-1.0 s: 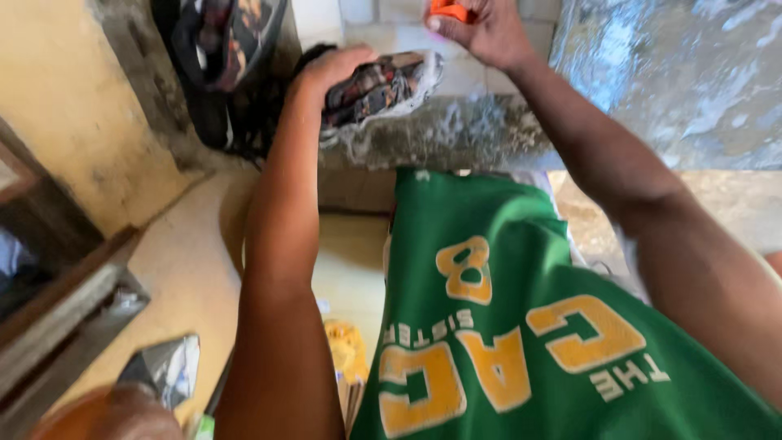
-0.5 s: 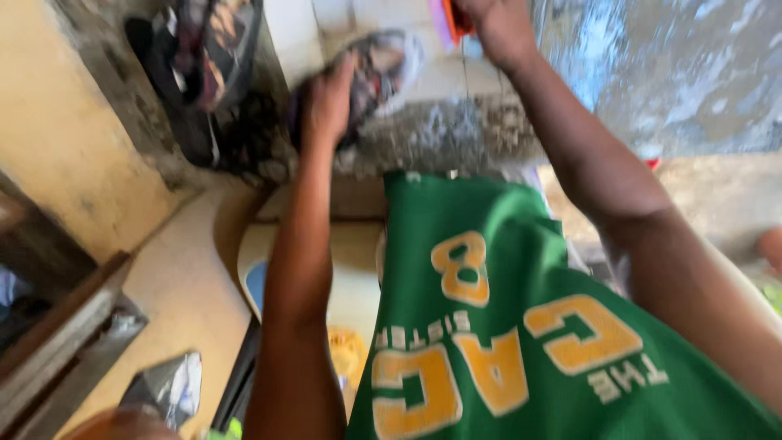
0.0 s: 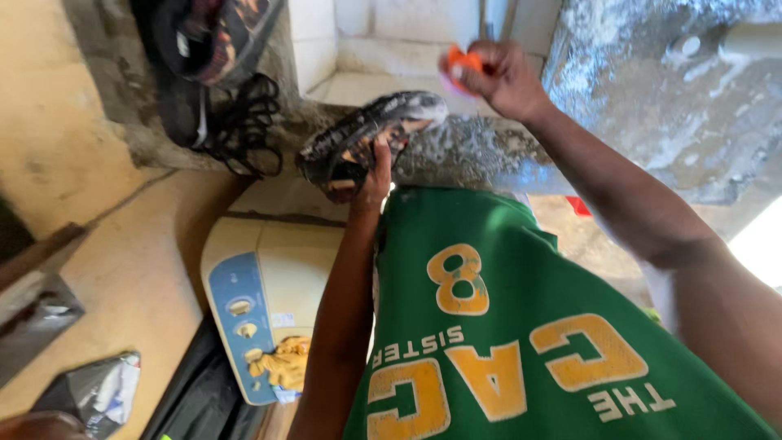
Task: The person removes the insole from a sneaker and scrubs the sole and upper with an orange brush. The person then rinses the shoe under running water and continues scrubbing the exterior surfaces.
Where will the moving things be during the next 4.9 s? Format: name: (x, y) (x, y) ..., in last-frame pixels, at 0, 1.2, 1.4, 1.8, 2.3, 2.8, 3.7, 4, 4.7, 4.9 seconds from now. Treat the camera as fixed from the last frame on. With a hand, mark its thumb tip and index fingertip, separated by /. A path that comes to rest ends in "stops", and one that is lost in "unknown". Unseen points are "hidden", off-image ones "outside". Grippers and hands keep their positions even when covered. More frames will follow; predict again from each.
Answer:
black camouflage sneaker: (367, 137) (365, 143) (347, 169) (374, 146) (338, 171) (355, 154) (311, 181) (324, 153) (388, 147) (388, 139)
orange scrub brush: (461, 67) (446, 70) (347, 122) (513, 45) (446, 46) (324, 49) (333, 114) (412, 45) (416, 74) (417, 82)
left hand: (386, 133)/(381, 121) (361, 111)/(389, 93) (346, 125)/(375, 103) (358, 125)/(396, 107) (350, 177)/(369, 151) (359, 143)/(381, 121) (349, 157)/(352, 145) (369, 167)/(361, 153) (375, 119)/(372, 128) (374, 113)/(368, 135)
right hand: (443, 78)/(446, 83) (417, 79)/(432, 70) (343, 144)/(369, 123) (485, 57)/(517, 40) unknown

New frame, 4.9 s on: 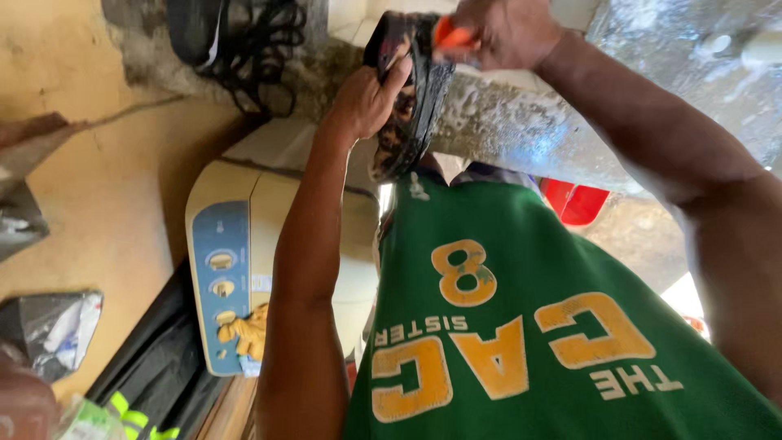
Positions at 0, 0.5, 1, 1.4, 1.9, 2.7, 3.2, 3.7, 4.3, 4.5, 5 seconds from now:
black camouflage sneaker: (411, 95) (403, 87) (400, 90) (408, 88) (407, 91) (413, 86) (449, 78) (456, 84) (411, 103) (398, 96) (396, 98)
orange scrub brush: (452, 37) (434, 111) (441, 82) (485, 10) (456, 51) (483, 35) (537, 67) (534, 86) (469, 71) (464, 88) (474, 105)
left hand: (404, 61)/(388, 90) (413, 64)/(411, 49) (410, 64)/(394, 74) (400, 24)/(407, 39) (416, 24)/(412, 19) (452, 29)/(429, 19) (478, 47)/(457, 58) (478, 58)/(462, 69) (409, 60)/(399, 64) (396, 51)/(386, 45) (392, 65)/(377, 64)
right hand: (441, 79)/(431, 58) (437, 99)/(444, 92) (437, 84)/(442, 59) (463, 28)/(466, 21) (461, 38)/(465, 15) (470, 38)/(486, 44) (537, 80)/(544, 81) (523, 103)/(534, 84) (477, 105)/(475, 101) (435, 123)/(439, 103) (437, 136)/(435, 112)

